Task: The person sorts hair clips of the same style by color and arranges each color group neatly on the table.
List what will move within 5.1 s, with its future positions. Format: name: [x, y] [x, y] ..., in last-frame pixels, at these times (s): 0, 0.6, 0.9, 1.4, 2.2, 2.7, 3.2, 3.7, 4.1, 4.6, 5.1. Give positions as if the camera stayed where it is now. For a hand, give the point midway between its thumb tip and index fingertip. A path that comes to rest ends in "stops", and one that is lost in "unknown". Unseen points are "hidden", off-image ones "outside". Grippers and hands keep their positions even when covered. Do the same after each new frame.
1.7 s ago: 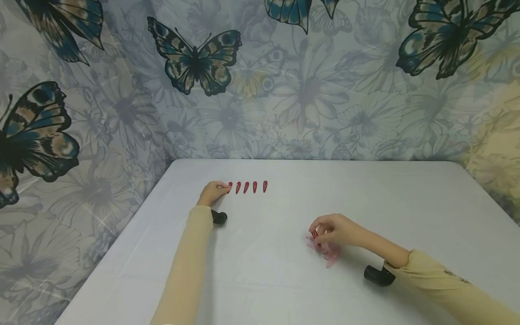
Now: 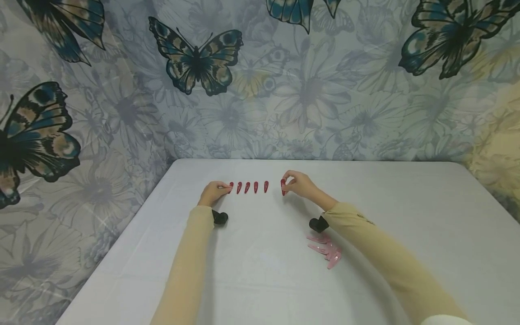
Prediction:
right hand: [289, 186] [285, 187] [285, 188] [285, 187] [285, 183] [290, 177] [310, 201] [331, 233] [334, 241] [336, 244] [339, 246]

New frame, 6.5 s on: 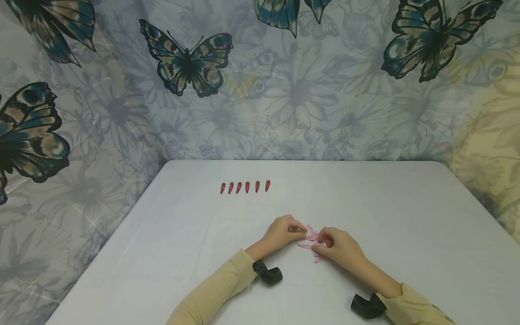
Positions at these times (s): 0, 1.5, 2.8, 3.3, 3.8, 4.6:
pink snap hair clip: [307, 237] [297, 224] [284, 211] [265, 207] [241, 203] [211, 210]
left hand: [314, 234] [304, 219] [294, 211] [275, 208] [248, 203] [219, 209]
right hand: [324, 247] [324, 236] [324, 244] stops

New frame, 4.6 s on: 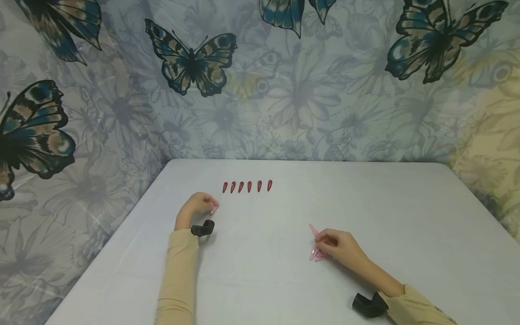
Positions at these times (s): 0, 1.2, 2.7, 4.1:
pink snap hair clip: [314, 253] [315, 252] [279, 219] [238, 210]
right hand: [324, 245] [324, 245] [286, 212] [246, 207]

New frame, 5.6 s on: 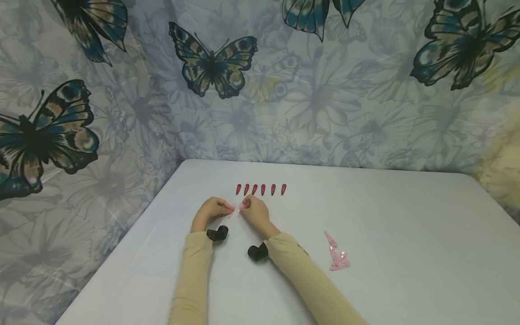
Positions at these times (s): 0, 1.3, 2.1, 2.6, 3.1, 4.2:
right hand: [250, 208] [247, 206] [269, 199] [305, 203] [331, 226] [336, 243]

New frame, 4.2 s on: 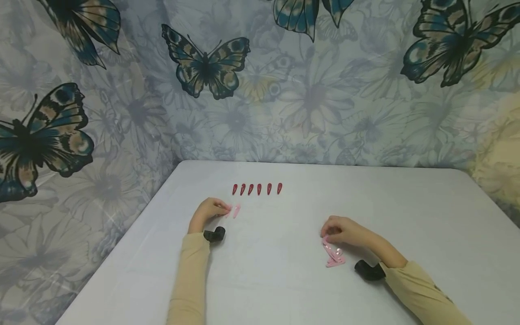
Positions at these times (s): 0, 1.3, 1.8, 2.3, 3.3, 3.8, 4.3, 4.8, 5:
pink snap hair clip: [326, 237] [327, 227] [322, 222] [302, 216] [255, 201] [247, 204] [245, 207] stops
right hand: [330, 240] [333, 226] [326, 220] [307, 214] [261, 200] [254, 202] [252, 206] stops

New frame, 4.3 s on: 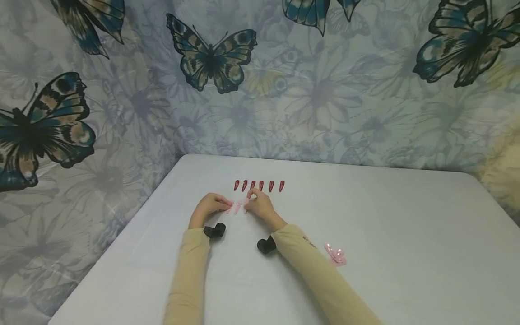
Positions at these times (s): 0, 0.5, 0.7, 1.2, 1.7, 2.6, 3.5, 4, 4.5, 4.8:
right hand: [254, 204] [253, 206] [253, 207] [252, 208] [253, 207] [257, 204] [269, 205] [278, 208] [296, 216] [311, 221]

